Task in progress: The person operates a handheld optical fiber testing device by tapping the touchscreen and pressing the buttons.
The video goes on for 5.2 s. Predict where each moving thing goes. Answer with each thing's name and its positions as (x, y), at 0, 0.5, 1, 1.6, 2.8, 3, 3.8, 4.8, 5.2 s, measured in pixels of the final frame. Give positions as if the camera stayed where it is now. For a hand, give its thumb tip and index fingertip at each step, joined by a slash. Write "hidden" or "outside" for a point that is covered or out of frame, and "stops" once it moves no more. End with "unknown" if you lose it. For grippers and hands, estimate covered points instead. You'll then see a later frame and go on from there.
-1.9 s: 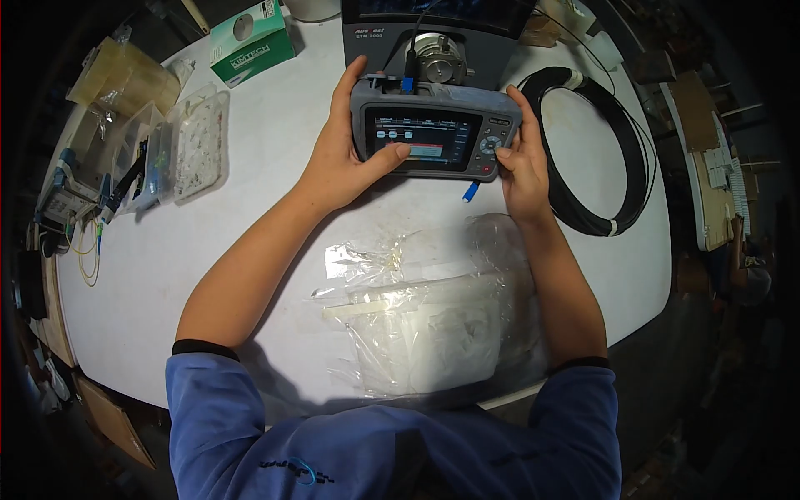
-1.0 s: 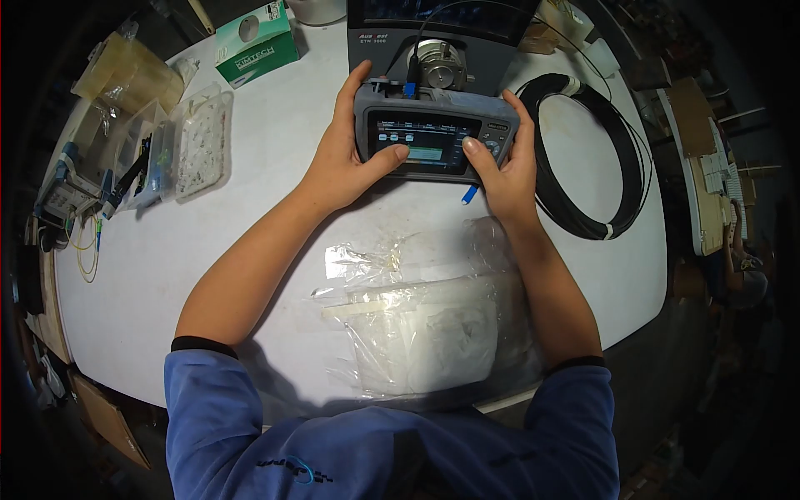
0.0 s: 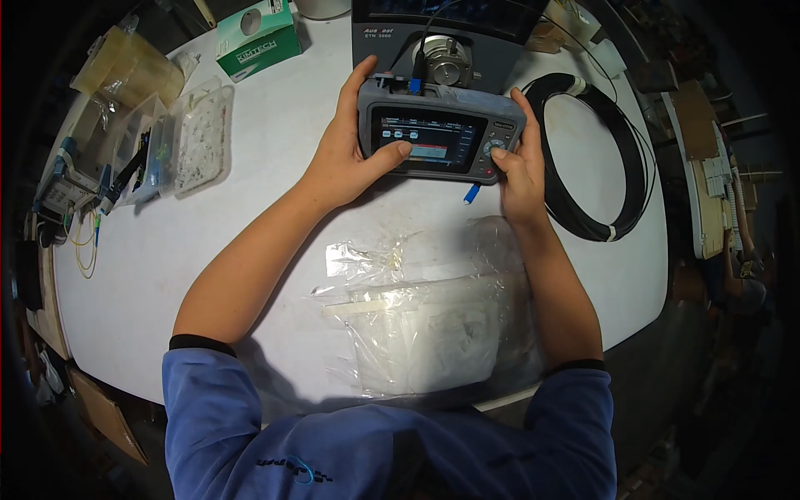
left hand: (409, 149)/(371, 61) (408, 148)/(370, 59) (402, 150)/(370, 61) (394, 160)/(369, 58) (402, 159)/(367, 57) (397, 155)/(369, 59) (397, 154)/(369, 60) unknown
right hand: (500, 154)/(512, 93) (474, 146)/(510, 93) (500, 155)/(512, 92) stops

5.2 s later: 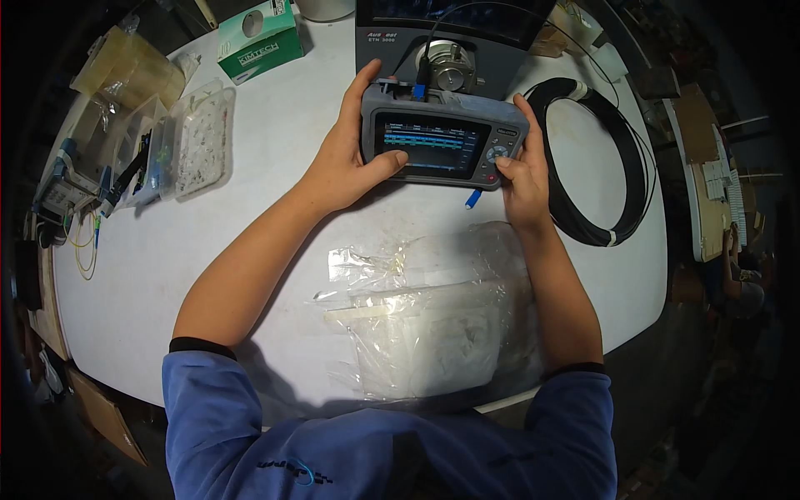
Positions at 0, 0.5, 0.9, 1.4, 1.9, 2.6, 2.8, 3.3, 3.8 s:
right hand: (503, 163)/(512, 99) (510, 163)/(514, 99) (500, 162)/(510, 100) (502, 160)/(511, 100) (486, 153)/(514, 99) (502, 161)/(512, 99) (502, 162)/(512, 100) (497, 158)/(513, 100) (493, 155)/(514, 99)

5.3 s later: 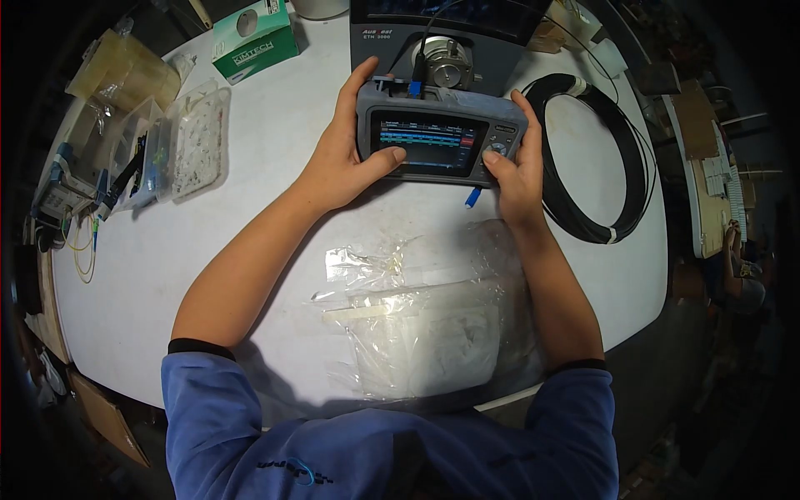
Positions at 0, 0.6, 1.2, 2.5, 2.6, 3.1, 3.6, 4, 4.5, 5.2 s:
left hand: (395, 156)/(370, 60) (393, 156)/(371, 61) (384, 167)/(370, 60) (394, 150)/(377, 67) (399, 146)/(378, 66) (403, 142)/(378, 68) (406, 144)/(372, 62) (403, 144)/(381, 70) stops
right hand: (490, 151)/(511, 96) (499, 157)/(512, 96) (500, 158)/(513, 95) (488, 151)/(512, 96) (487, 151)/(512, 96) (482, 139)/(510, 97) (479, 142)/(512, 99) (462, 156)/(511, 101) (463, 155)/(507, 103) (472, 167)/(452, 148)

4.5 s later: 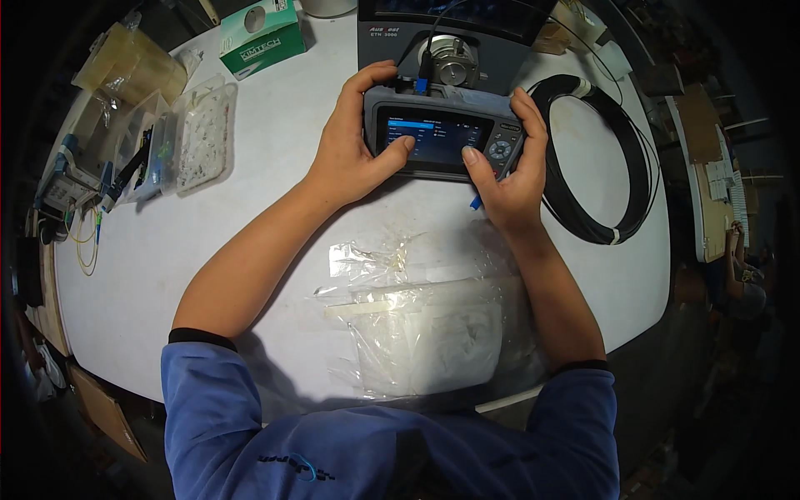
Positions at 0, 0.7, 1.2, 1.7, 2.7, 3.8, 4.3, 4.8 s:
left hand: (405, 143)/(390, 71) (405, 143)/(388, 70) (407, 141)/(388, 69) (404, 143)/(388, 69) (186, 419)/(190, 416) (304, 391)/(308, 381) (293, 422)/(286, 412) (356, 182)/(353, 143)
right hand: (468, 153)/(512, 102) (477, 165)/(457, 145) (473, 163)/(454, 142) (494, 163)/(477, 141) (558, 386)/(554, 382) (490, 357)/(491, 348) (497, 419)/(488, 407) (536, 156)/(542, 130)

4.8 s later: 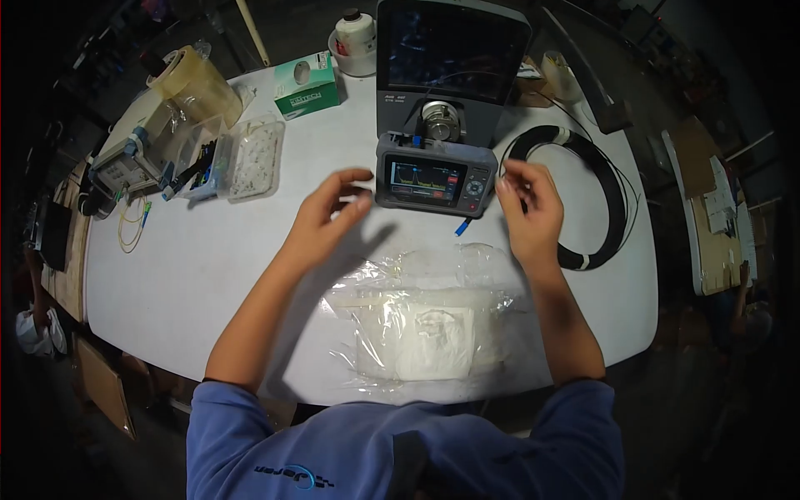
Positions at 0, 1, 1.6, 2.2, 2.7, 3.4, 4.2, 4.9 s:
left hand: (366, 203)/(367, 178) (397, 180)/(382, 133) (397, 183)/(382, 134) (399, 184)/(381, 133) (401, 189)/(376, 135) (407, 192)/(383, 133) (408, 181)/(383, 127) (407, 167)/(389, 132)
right hand: (495, 189)/(499, 170) (458, 192)/(497, 152) (458, 193)/(497, 151) (459, 196)/(498, 153) (458, 200)/(501, 155) (458, 194)/(508, 149) stops

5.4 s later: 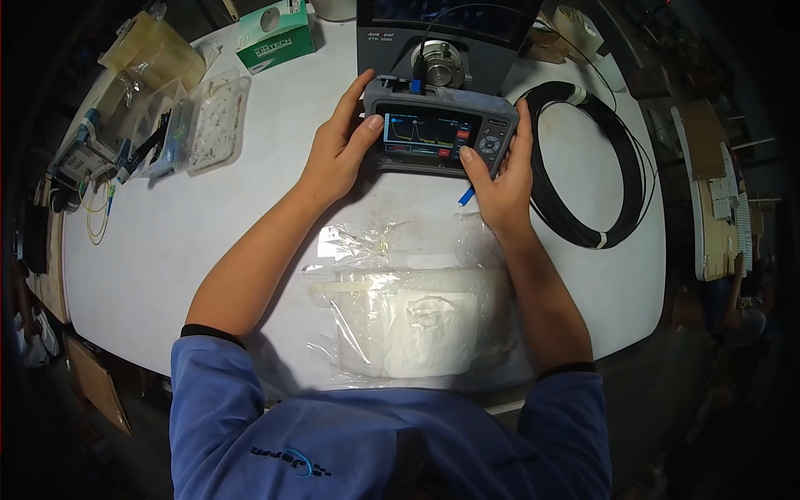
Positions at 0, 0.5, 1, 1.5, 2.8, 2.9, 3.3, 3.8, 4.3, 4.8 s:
left hand: (381, 119)/(370, 76) (385, 121)/(368, 74) (391, 128)/(373, 76) (394, 131)/(373, 76) stops
right hand: (465, 150)/(518, 104) (466, 148)/(515, 105) (468, 149)/(515, 104) (470, 149)/(513, 104) (469, 149)/(514, 105) (469, 149)/(513, 105) (470, 145)/(512, 105) (481, 136)/(511, 103) (473, 134)/(511, 102) (485, 141)/(517, 104)

